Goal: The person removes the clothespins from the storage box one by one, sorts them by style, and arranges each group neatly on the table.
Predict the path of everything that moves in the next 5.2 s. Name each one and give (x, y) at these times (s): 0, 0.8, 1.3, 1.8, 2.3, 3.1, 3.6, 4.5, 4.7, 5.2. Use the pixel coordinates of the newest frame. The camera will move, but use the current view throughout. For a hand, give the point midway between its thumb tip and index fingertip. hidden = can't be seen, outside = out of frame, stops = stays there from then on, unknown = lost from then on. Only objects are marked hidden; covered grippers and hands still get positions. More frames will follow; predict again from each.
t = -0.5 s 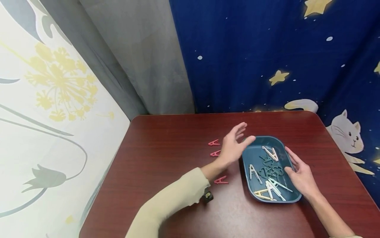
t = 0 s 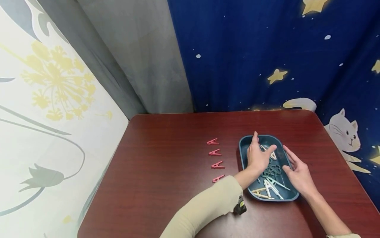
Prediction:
pale pink clothespin: (270, 153) (270, 153) (273, 155) (276, 150) (277, 142) (262, 121) (216, 123) (194, 147) stops
left hand: (263, 137) (267, 148) (272, 153) (276, 153) (273, 145) (256, 125) (212, 128) (189, 150) stops

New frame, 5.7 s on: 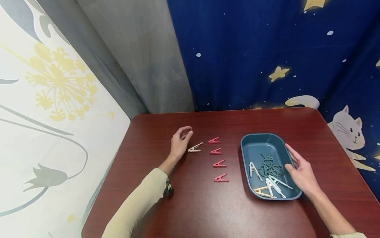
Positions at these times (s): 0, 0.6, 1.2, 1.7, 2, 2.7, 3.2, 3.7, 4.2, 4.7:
mint green clothespin: (278, 182) (278, 182) (278, 182) (278, 182) (278, 182) (282, 186) (282, 177) (273, 161) (267, 152) (243, 134)
left hand: (189, 129) (238, 118) (279, 151) (284, 176) (282, 182) (283, 183) (282, 174) (274, 159) (271, 148) (242, 131)

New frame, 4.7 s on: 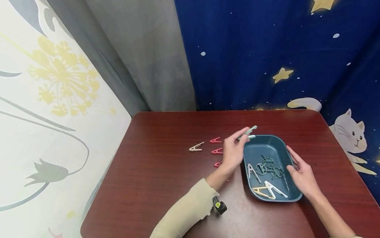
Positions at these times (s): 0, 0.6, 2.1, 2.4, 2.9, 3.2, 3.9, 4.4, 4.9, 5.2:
mint green clothespin: (247, 134) (212, 137) (197, 159) stops
left hand: (246, 131) (208, 136) (190, 160) (190, 160) (189, 159) (187, 150) (239, 131) (278, 154) (282, 174) (280, 182)

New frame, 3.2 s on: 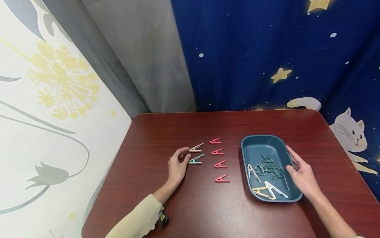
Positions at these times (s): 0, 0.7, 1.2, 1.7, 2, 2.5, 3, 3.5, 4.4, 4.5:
white clothespin: (274, 190) (274, 190) (274, 190) (274, 190) (274, 190) (274, 190) (274, 193) (281, 185) (236, 149) (227, 146)
left hand: (187, 151) (238, 132) (277, 154) (282, 174) (280, 182) (276, 193) (276, 191) (284, 183) (236, 147) (226, 145)

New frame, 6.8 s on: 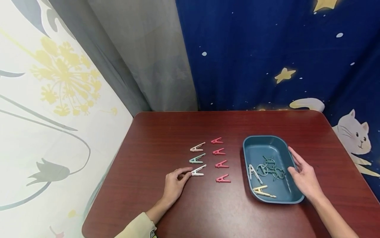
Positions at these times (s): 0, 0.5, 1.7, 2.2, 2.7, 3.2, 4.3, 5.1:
gray clothespin: (254, 173) (254, 173) (254, 173) (254, 175) (255, 180) (257, 185) (257, 135) (199, 140)
left hand: (188, 171) (184, 152) (262, 165) (253, 172) (253, 178) (254, 183) (252, 136) (191, 141)

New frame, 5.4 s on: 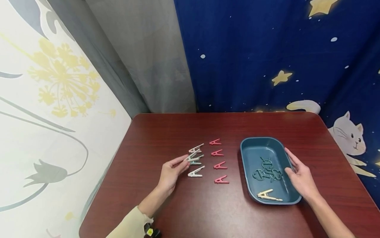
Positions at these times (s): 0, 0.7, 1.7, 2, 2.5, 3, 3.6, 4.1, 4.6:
gray clothespin: (193, 157) (195, 183) stops
pale yellow clothespin: (267, 195) (267, 195) (267, 195) (267, 195) (267, 195) (267, 195) (267, 195) (272, 197) (276, 198)
left hand: (185, 159) (188, 185) (186, 171) (204, 146) (256, 152) (276, 182) (270, 190) (271, 198) (275, 201)

